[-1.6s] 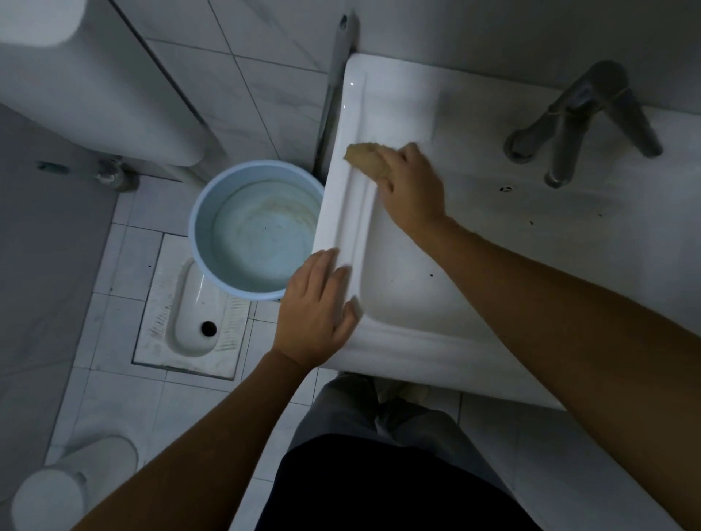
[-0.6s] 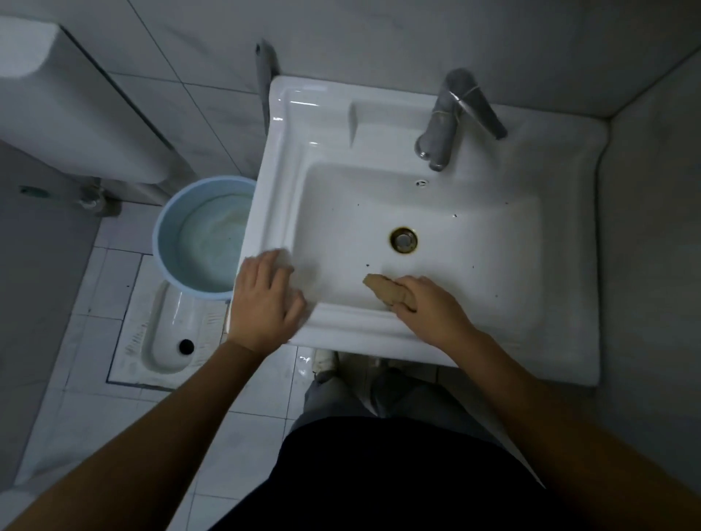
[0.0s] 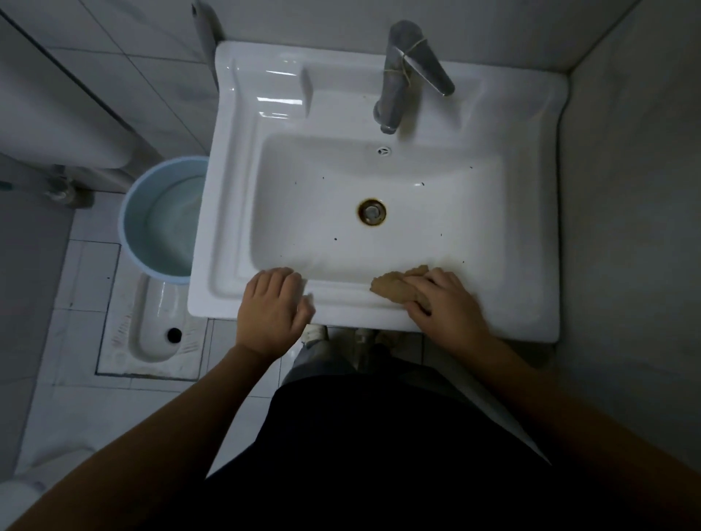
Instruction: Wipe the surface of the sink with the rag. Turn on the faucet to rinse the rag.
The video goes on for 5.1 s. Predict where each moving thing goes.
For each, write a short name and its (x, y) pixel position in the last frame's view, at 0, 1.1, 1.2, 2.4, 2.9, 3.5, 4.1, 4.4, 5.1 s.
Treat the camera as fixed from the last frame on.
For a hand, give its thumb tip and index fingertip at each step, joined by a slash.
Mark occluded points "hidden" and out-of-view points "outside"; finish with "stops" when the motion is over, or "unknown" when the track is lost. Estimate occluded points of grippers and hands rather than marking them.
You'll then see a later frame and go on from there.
brown rag: (399, 287) (437, 287) (414, 286) (430, 181) (435, 200) (429, 205) (392, 194) (373, 188) (369, 198)
left hand: (304, 295)/(296, 285) (361, 302)/(355, 289) (362, 301)/(356, 289) (423, 91)/(407, 44) (435, 85)/(417, 56) (427, 63)/(420, 32) (340, 188)/(341, 195) (368, 170)/(366, 182) (352, 169)/(357, 175)
right hand: (409, 303)/(405, 277) (449, 304)/(450, 287) (426, 300)/(425, 286) (431, 190)/(436, 206) (435, 211)/(444, 226) (430, 217)/(434, 233) (396, 181)/(391, 187) (376, 184)/(367, 186) (386, 180)/(378, 181)

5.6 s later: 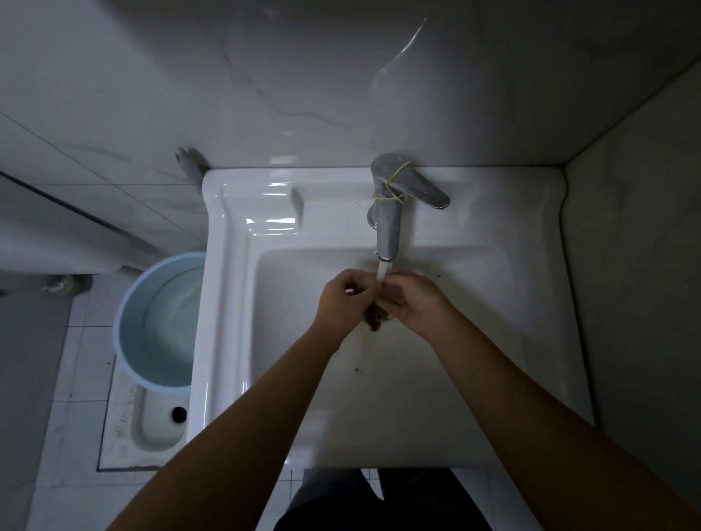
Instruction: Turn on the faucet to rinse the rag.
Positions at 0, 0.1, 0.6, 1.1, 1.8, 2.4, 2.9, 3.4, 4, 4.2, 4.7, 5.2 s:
brown rag: (376, 310) (373, 312) (373, 293) (373, 287) (372, 295) (387, 289) (385, 295) (378, 300) (371, 301) (379, 299) (380, 299) (375, 290)
left hand: (377, 284)/(373, 282) (367, 282)/(369, 284) (363, 281)/(373, 277) (353, 275)/(365, 274) (336, 290)/(334, 275) (351, 277)/(356, 290) (372, 276)/(377, 279) (355, 272)/(371, 276) (361, 277)/(370, 281) (363, 262)/(374, 280) (360, 273)/(368, 276) (364, 267)/(371, 275)
right hand: (380, 283)/(372, 274) (380, 285)/(377, 274) (384, 278)/(379, 276) (402, 269)/(399, 275) (398, 274)/(383, 274) (415, 268)/(406, 263) (397, 264)/(378, 273) (375, 286)/(378, 295) (368, 271)/(363, 281) (400, 272)/(391, 278) (384, 263)/(365, 274) (388, 253)/(368, 261)

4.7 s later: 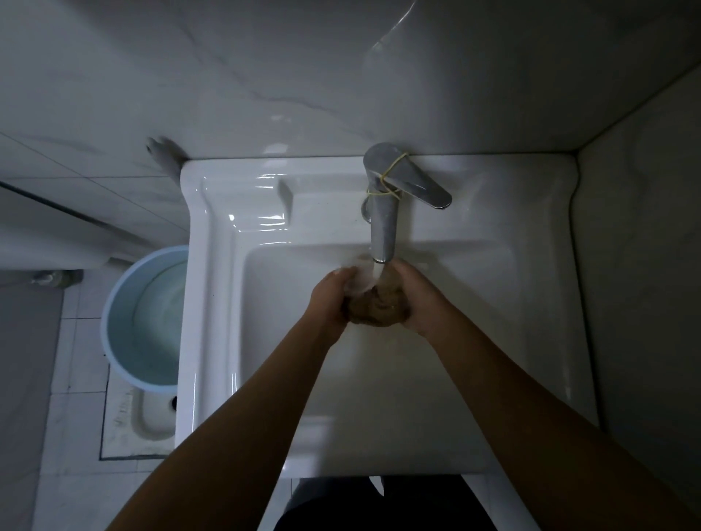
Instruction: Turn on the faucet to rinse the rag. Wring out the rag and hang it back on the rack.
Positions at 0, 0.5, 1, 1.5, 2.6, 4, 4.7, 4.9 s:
brown rag: (376, 298) (371, 290) (378, 302) (352, 310) (378, 352) (376, 334) (354, 323) (381, 305)
chrome faucet lever: (417, 181) (417, 181) (417, 181) (414, 178) (421, 195) stops
left hand: (354, 271)/(364, 273) (358, 265)/(366, 272) (364, 280)/(378, 280) (340, 282)/(361, 285) (365, 342)/(359, 335) (327, 334)/(352, 278) (351, 345)/(334, 345) (361, 319)/(370, 273)
right hand: (379, 260)/(360, 271) (384, 251)/(363, 259) (392, 276)/(385, 266) (442, 196)/(426, 215) (386, 336)/(367, 325) (347, 318)/(346, 340) (359, 344)/(361, 320) (373, 328)/(387, 338)

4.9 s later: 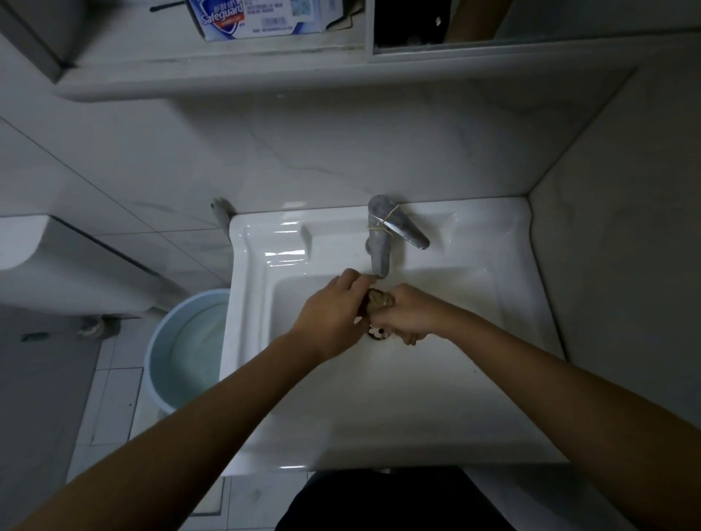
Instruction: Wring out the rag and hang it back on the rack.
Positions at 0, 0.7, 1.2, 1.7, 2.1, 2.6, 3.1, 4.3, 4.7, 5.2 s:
brown rag: (380, 307) (377, 322) (371, 312) (374, 325) (373, 333) (378, 337) (343, 368) (309, 361) (313, 326) (328, 346)
left hand: (366, 319)/(371, 284) (375, 343)/(363, 339) (365, 322)/(357, 301) (366, 328)/(357, 329) (372, 360)/(360, 354) (381, 347)/(366, 342) (336, 365)/(344, 359) (320, 322)/(323, 334) (292, 294)/(293, 299) (297, 311)/(301, 320)
right hand: (375, 323)/(386, 329) (381, 323)/(383, 318) (379, 322)/(390, 316) (374, 328)/(391, 328) (385, 332)/(382, 334) (389, 350)/(406, 342) (363, 368)/(357, 365) (333, 338)/(333, 316) (375, 299)/(363, 299) (370, 319)/(366, 329)

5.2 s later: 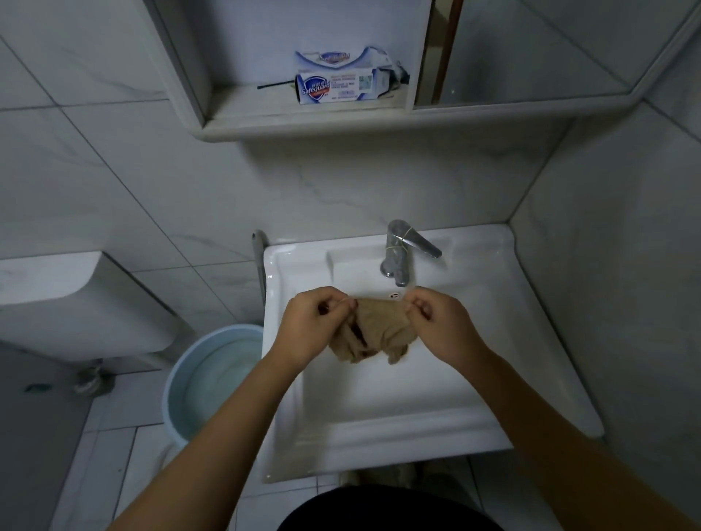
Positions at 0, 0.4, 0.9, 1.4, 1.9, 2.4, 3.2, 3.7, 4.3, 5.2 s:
brown rag: (375, 330) (376, 337) (395, 362) (334, 505) outside outside outside outside hidden hidden
left hand: (349, 301)/(353, 308) (352, 288)/(359, 297) (382, 346)/(389, 348) outside outside outside outside unknown
right hand: (407, 305)/(405, 313) (406, 336)/(422, 347) (393, 384)/(394, 371) (345, 508)/(352, 507) outside outside outside outside unknown

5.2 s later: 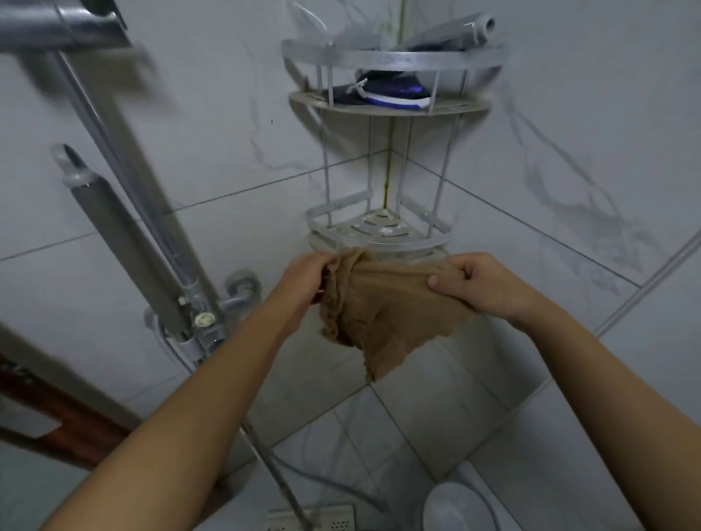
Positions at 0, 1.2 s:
brown rag: (386, 309) (377, 265)
left hand: (336, 251)/(347, 261) (335, 241)/(340, 233)
right hand: (427, 279)/(435, 289) (418, 251)/(412, 243)

